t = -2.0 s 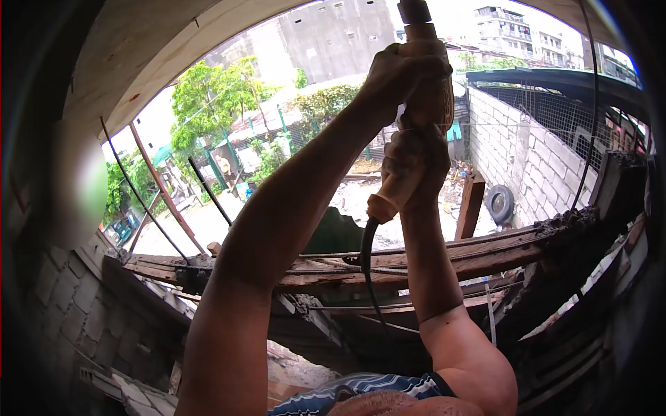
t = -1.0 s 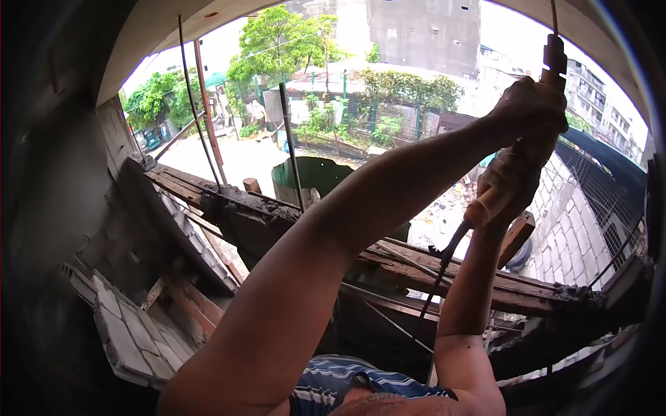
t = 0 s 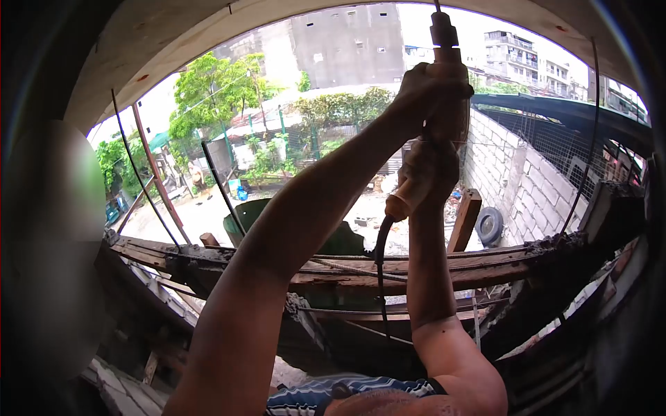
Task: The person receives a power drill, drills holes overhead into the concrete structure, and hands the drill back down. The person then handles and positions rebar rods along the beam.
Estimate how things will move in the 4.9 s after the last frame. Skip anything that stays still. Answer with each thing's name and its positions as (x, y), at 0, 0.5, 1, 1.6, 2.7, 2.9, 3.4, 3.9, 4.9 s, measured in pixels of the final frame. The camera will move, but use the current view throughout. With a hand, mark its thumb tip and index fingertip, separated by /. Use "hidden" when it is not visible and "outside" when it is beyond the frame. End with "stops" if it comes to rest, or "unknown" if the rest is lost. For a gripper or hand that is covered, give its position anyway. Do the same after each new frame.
yellow corded power drill: (447, 116) (444, 121) (444, 116) (459, 121) (449, 126) (449, 128) (434, 119) (440, 116) (438, 114)
left hand: (467, 86)/(453, 73) (461, 91)/(460, 84) (461, 88)/(459, 80) (479, 95)/(463, 80) (472, 102)/(432, 77) (470, 102)/(432, 77) (455, 80)/(455, 76) stops

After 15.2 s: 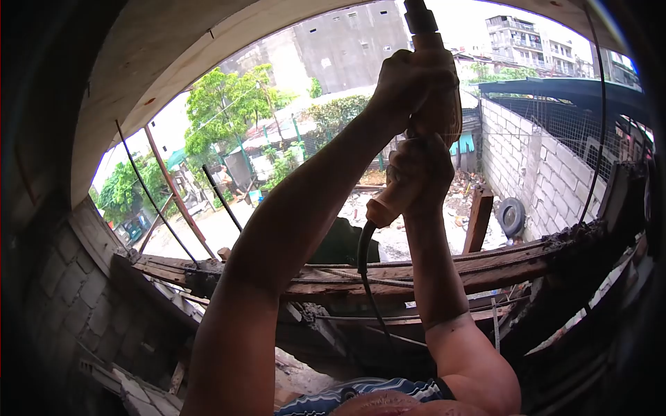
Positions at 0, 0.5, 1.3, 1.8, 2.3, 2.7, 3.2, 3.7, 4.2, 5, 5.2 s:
yellow corded power drill: (438, 111) (438, 112) (435, 112) (438, 113) (456, 168) (453, 232) (493, 314) outside outside outside outside
left hand: (451, 77)/(432, 62) (449, 74)/(435, 62) (449, 75)/(432, 63) (450, 76)/(434, 65) (441, 119)/(407, 86) (326, 303)/(331, 256) (347, 296)/(353, 266) (348, 297)/(352, 267) (347, 295)/(351, 265) (340, 290)/(345, 260) (340, 291)/(345, 261)
right hand: (438, 134)/(414, 119) (437, 133)/(414, 119) (435, 135)/(408, 119) (436, 137)/(411, 122) (454, 194)/(433, 190) (451, 254)/(441, 250) (462, 362)/(471, 344) outside outside outside outside

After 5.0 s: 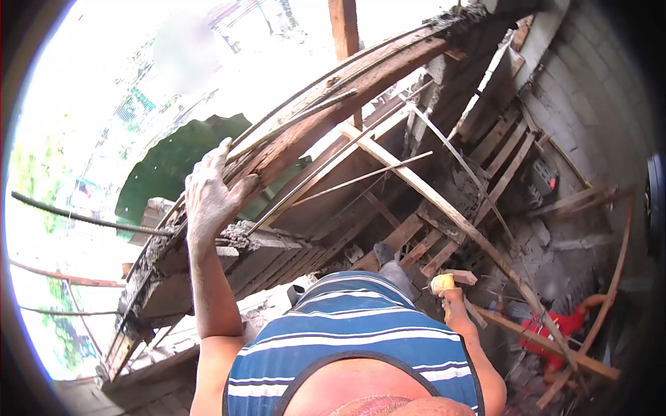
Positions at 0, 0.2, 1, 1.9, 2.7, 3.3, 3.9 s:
yellow corded power drill: (443, 284) (441, 277) (446, 272) (456, 266) (488, 267) (488, 274) (599, 198)
left hand: (247, 177)/(224, 139) (249, 177)/(226, 139) (251, 173)/(229, 135) (254, 173)/(232, 133) (263, 170)/(239, 135) (256, 171)/(236, 133) (248, 173)/(229, 134)
right hand: (443, 308)/(448, 307) (440, 297)/(445, 295) (441, 286)/(447, 283) (451, 277)/(455, 276) (467, 261)/(468, 267) (478, 284)/(476, 290) (398, 200)/(401, 190)

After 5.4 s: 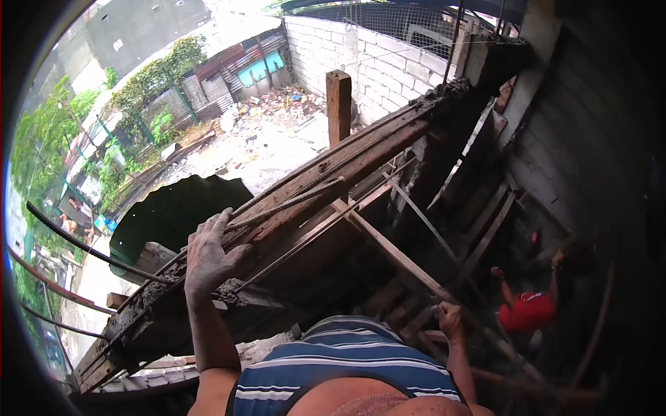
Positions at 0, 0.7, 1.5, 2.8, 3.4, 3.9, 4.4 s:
steel rebar rod: (438, 311) (392, 66) (361, 8) (348, 101) (350, 98) (350, 97) hidden
left hand: (244, 248)/(228, 208) (291, 204)/(277, 158) (357, 164)/(344, 122) (348, 156)/(345, 152) (352, 157)/(352, 142) (354, 157)/(349, 150) (351, 164)/(350, 156)
right hand: (432, 305)/(440, 312) (419, 146)/(420, 165) (368, 37)/(363, 69) (439, 128)/(416, 120) (389, 305)/(392, 312) (389, 327)/(393, 329) (402, 313)/(404, 310)

